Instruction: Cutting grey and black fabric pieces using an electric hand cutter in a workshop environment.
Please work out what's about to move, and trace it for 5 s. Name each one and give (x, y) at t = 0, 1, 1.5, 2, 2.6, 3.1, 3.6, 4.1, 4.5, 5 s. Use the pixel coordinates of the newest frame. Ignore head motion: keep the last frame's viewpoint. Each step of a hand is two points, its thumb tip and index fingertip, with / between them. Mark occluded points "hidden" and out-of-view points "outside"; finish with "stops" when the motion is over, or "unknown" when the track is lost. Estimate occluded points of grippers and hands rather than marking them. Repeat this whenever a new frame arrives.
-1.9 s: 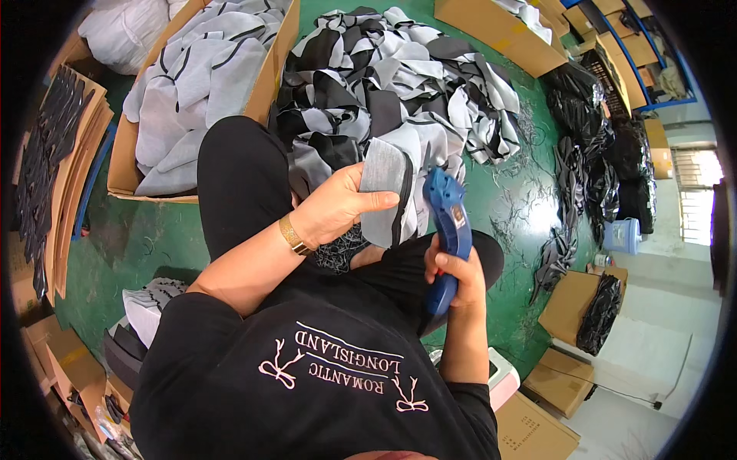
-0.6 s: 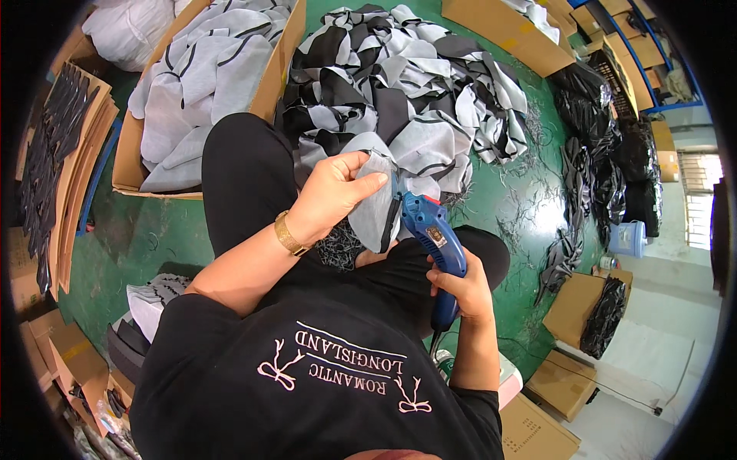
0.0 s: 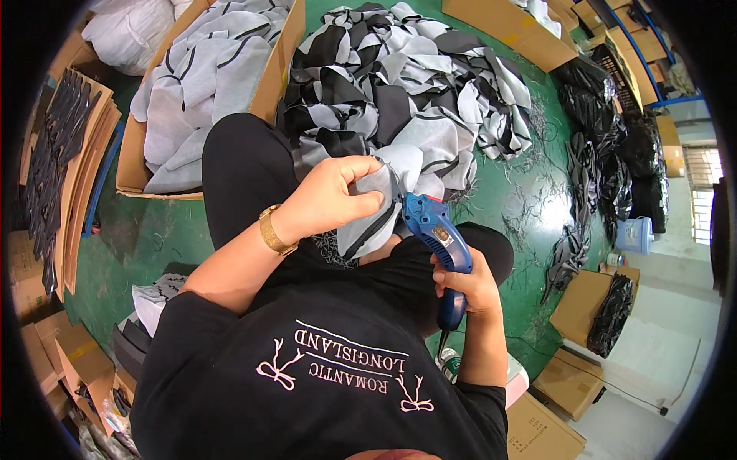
blue electric hand cutter: (442, 242) (485, 192) (479, 190) (471, 186) (479, 191) (466, 196) (452, 189) (417, 183) (435, 230) (427, 236)
grey fabric piece with black trim: (374, 205) (213, 77) (207, 73) stops
grey fabric piece with black trim: hidden (328, 174) (340, 183) (406, 181) (404, 240) (393, 191) (359, 162) (369, 169) (347, 148) (357, 155)
left hand: (378, 198)/(387, 184) (166, 101)/(163, 94) (344, 158)/(347, 156) (373, 188)/(374, 175) (360, 283)/(375, 263) (351, 162)/(375, 152) (345, 143)/(369, 156) (389, 187)/(396, 184) (372, 161)/(376, 155) (377, 167)/(382, 164)
right hand: (438, 278)/(434, 258) (478, 221)/(469, 206) (473, 212)/(463, 198) (461, 208)/(454, 194) (463, 210)/(461, 196) (453, 200)/(455, 194) (428, 205)/(435, 193) (396, 211)/(416, 193) (422, 263)/(429, 243) (416, 273)/(421, 252)

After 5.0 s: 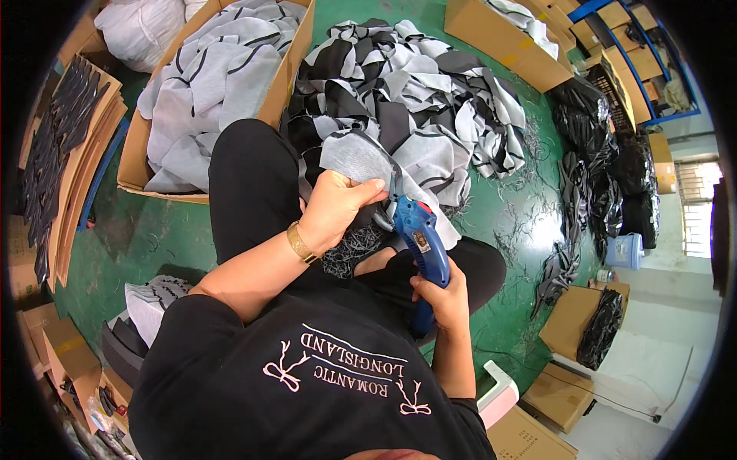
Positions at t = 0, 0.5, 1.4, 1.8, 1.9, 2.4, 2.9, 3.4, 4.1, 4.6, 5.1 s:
blue electric hand cutter: (425, 247) (428, 248) (434, 247) (438, 187) (429, 179) (446, 203) (428, 250) (427, 239) (427, 246) (433, 242) (435, 245)
grey fabric piece with black trim: (363, 167) (355, 153) (382, 211) (388, 205) (384, 198) (377, 186) (371, 197) (376, 199) (374, 184) stops
left hand: (381, 179)/(386, 177) (375, 186)/(378, 187) (368, 224)/(383, 213) (383, 244)/(401, 223) (391, 234)/(403, 212) (382, 153)/(391, 145) (384, 164)/(395, 158) (391, 180)/(402, 169) (381, 163)/(389, 156) (384, 176)/(389, 164) (376, 197)/(387, 183)
right hand: (414, 282)/(418, 263) (418, 283)/(420, 263) (423, 280)/(424, 261) (413, 218)/(428, 204) (405, 213)/(423, 197) (432, 236)/(429, 222) (423, 287)/(415, 270) (426, 277)/(415, 262) (420, 279)/(426, 261) (424, 277)/(429, 257) (429, 279)/(430, 259)

